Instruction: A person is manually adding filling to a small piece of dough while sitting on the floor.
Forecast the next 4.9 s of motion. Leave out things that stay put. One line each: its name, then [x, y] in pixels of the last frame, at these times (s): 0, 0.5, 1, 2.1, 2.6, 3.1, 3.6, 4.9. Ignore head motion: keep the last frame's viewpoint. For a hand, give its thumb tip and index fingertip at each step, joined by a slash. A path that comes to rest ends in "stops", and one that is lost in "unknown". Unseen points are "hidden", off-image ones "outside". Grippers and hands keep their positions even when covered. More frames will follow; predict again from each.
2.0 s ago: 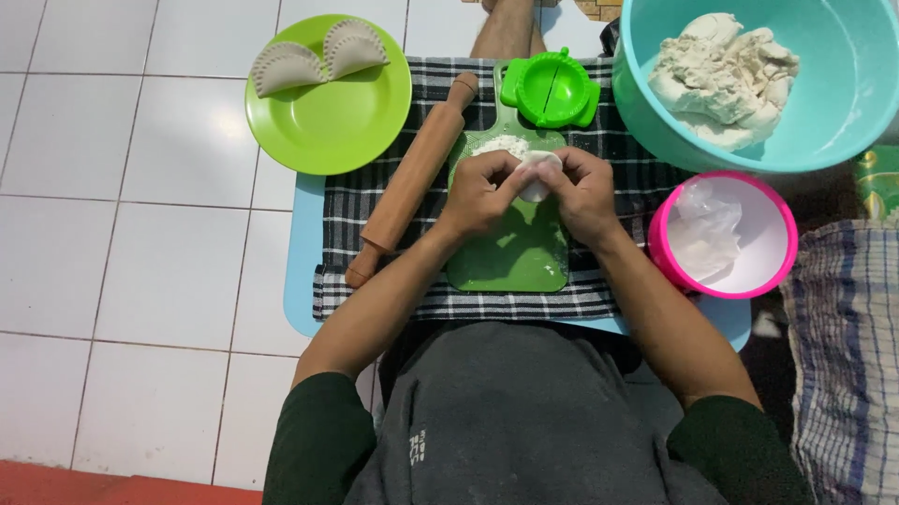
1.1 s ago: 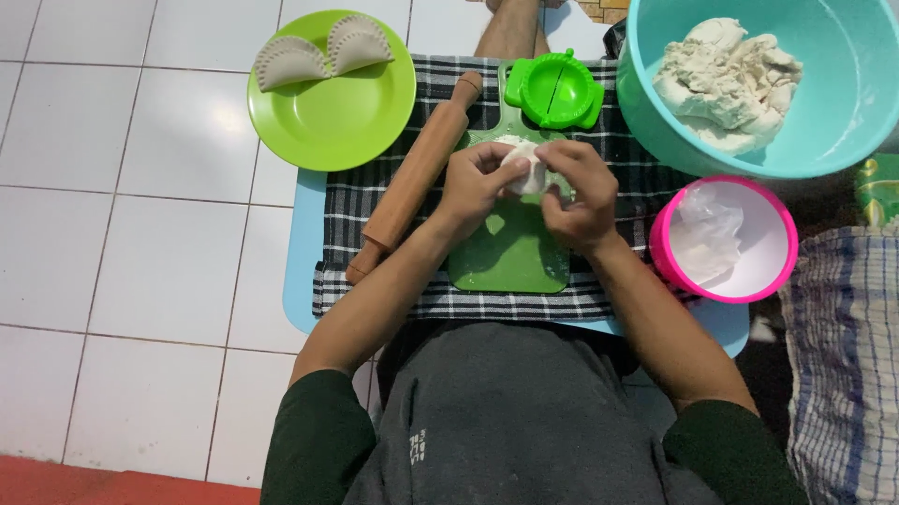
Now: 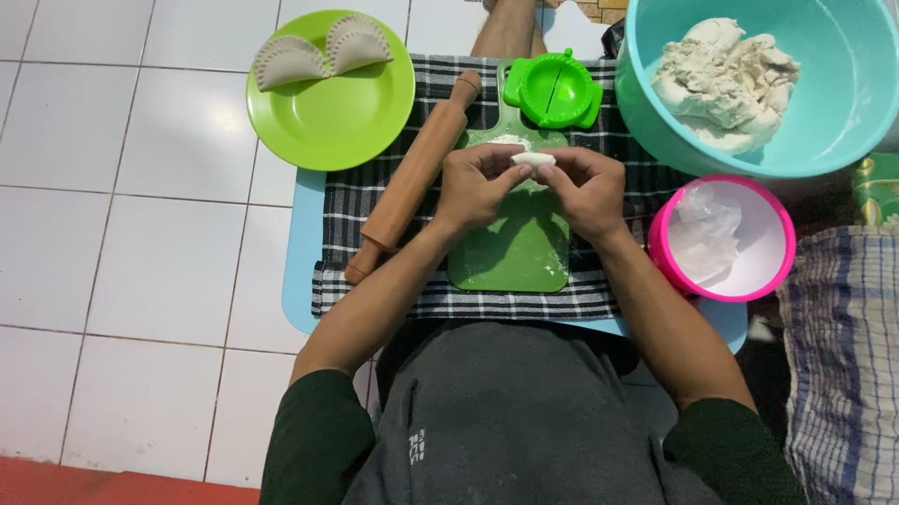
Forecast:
small piece of white dough: [532, 161] [547, 156] [539, 161] [520, 193] [513, 190] [505, 188] [498, 185] [493, 198]
left hand: [529, 166]/[526, 144] [545, 197]/[540, 153] [523, 154]/[523, 138] [532, 171]/[538, 169] [521, 148]/[507, 176] [528, 154]/[526, 176] [509, 141]/[522, 167] [481, 139]/[516, 166]
right hand: [541, 164]/[539, 149] [545, 160]/[555, 137] [525, 176]/[541, 151] [506, 197]/[515, 171] [498, 211]/[512, 164] [550, 156]/[557, 162] [521, 185]/[524, 187] [487, 226]/[505, 212]

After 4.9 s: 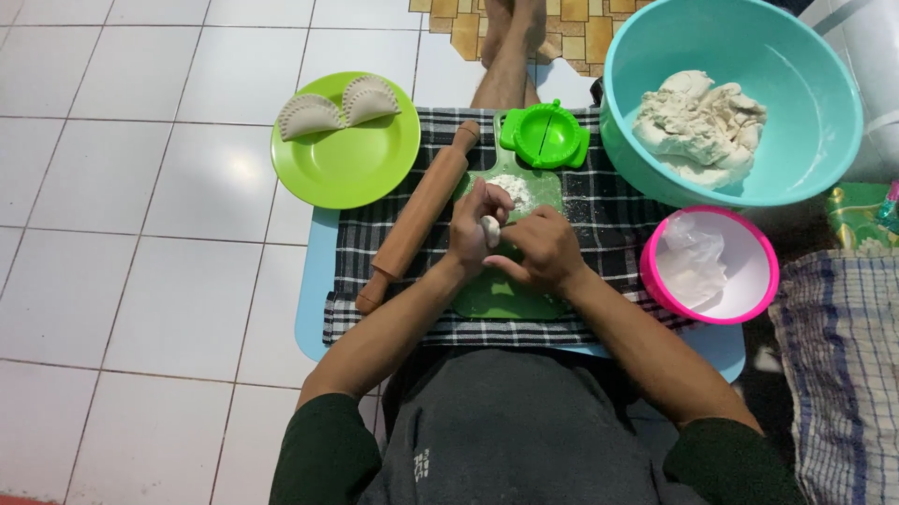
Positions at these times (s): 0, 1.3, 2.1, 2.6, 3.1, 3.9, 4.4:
small piece of white dough: [490, 230] [527, 221] [528, 212] [525, 215] [530, 218] [526, 198] [523, 196]
left hand: [477, 178]/[511, 201] [515, 202]/[518, 233] [534, 215]/[514, 233] [533, 218]/[529, 222] [524, 200]/[525, 217] [515, 187]/[525, 200] [524, 198]/[524, 191]
right hand: [485, 255]/[502, 242] [521, 222]/[527, 250] [543, 210]/[540, 246] [544, 202]/[543, 240] [532, 212]/[535, 236] [526, 203]/[531, 198] [529, 205]/[531, 182]

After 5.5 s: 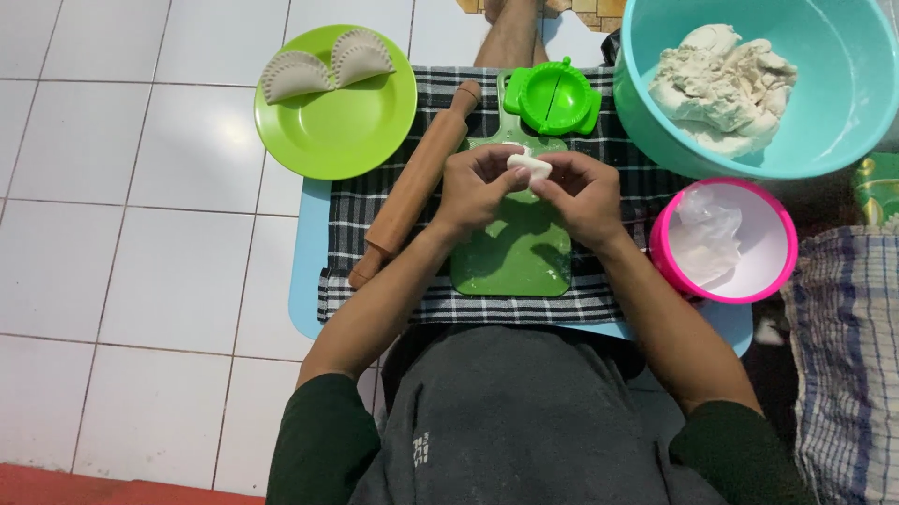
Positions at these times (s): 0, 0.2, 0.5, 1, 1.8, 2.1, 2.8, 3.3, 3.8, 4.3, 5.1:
small piece of white dough: [530, 167] [538, 159] [526, 165] [519, 172] [522, 176] [528, 165] [528, 171] [539, 170] [530, 181] [521, 186] hidden
left hand: [524, 165]/[522, 145] [527, 161]/[521, 140] [543, 181]/[524, 142] [535, 162]/[537, 156] [540, 173]/[539, 175] [524, 158]/[530, 152] [528, 160]/[528, 156] [535, 168]/[529, 158] [545, 179]/[541, 180] [548, 184]/[548, 186] [519, 151]/[504, 189]
right hand: [529, 179]/[534, 158] [536, 171]/[547, 154] [525, 180]/[526, 168] [511, 189]/[532, 155] [512, 194]/[523, 161] [528, 174]/[535, 150] [514, 194]/[533, 147] [517, 184]/[536, 141] [513, 187]/[523, 163] [517, 190]/[515, 169] [493, 217]/[507, 173]

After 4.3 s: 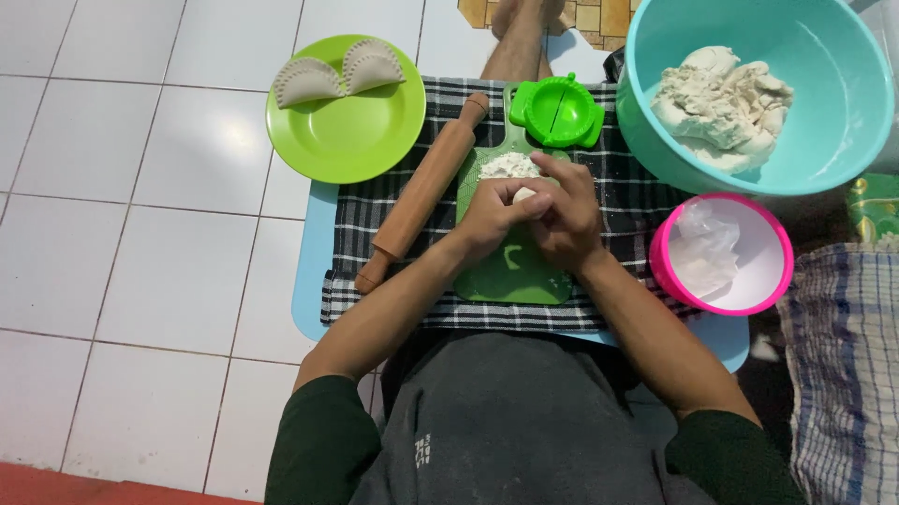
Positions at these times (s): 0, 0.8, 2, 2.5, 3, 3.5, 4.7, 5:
small piece of white dough: [525, 196] hidden hidden [506, 212] [534, 183] [542, 183] [538, 187] [540, 198]
left hand: [551, 195]/[551, 197] [524, 163]/[508, 199] [507, 156]/[511, 197] [501, 154]/[535, 187] [533, 173]/[533, 164] [549, 186]/[541, 181] [544, 181]/[545, 174] [536, 180]/[536, 184]
right hand: [522, 200]/[520, 180] [498, 226]/[512, 184] [494, 231]/[500, 211] [493, 227]/[502, 199] [540, 193]/[539, 160] [548, 178]/[542, 190] [548, 177]/[542, 195] [542, 186]/[539, 195]

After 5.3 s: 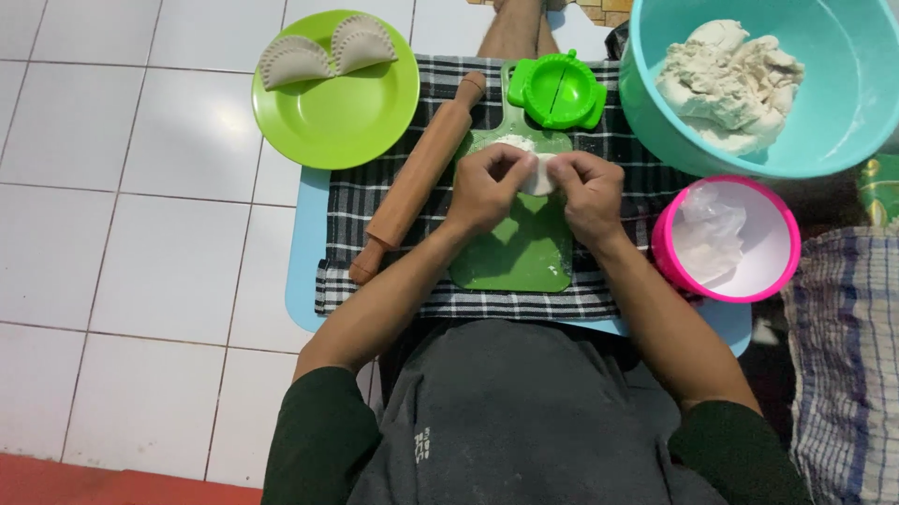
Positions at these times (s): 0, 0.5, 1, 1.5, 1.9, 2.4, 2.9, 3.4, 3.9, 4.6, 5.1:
left hand: [537, 156]/[534, 160] [536, 169]/[524, 177] [535, 161]/[533, 176] [537, 160]/[528, 175] [534, 158]/[526, 175] [544, 184]/[531, 197] [539, 174]/[515, 187] [539, 172]/[526, 190] [523, 155]/[524, 171] [536, 164]/[533, 157] [536, 165]/[533, 146]
right hand: [554, 157]/[547, 166] [542, 170]/[542, 177] [533, 181]/[539, 194] [521, 188]/[531, 200] [541, 174]/[539, 202] [560, 156]/[551, 187] [548, 163]/[543, 164] [547, 165]/[543, 185] [542, 168]/[535, 190] [545, 163]/[545, 148] [554, 158]/[544, 143]

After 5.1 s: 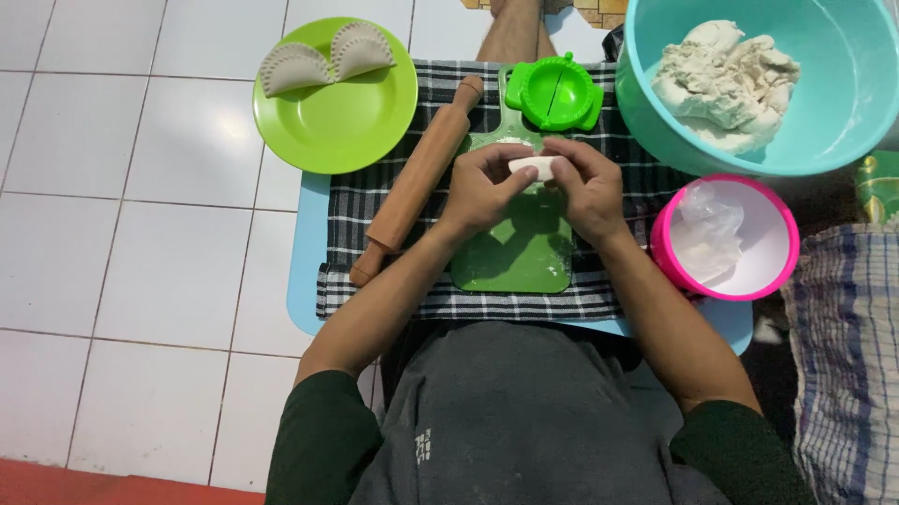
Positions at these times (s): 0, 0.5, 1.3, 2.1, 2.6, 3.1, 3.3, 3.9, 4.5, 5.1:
small piece of white dough: [537, 168] [544, 162] [533, 172] [521, 181] [524, 185] [526, 177] [529, 180] [536, 172] [537, 170] [528, 182]
left hand: [535, 166]/[531, 147] [534, 166]/[528, 152] [536, 162]/[533, 142] [537, 173]/[546, 169] [540, 181]/[546, 171] [536, 176]/[536, 158] [537, 178]/[538, 161] [537, 172]/[532, 157] [528, 160]/[529, 161] [538, 173]/[538, 164]
right hand: [553, 159]/[543, 144] [544, 160]/[548, 150] [524, 176]/[527, 152] [516, 194]/[524, 170] [511, 194]/[519, 170] [520, 190]/[536, 160] [516, 190]/[529, 160] [540, 172]/[535, 165] [525, 184]/[542, 150] [521, 187]/[528, 162]

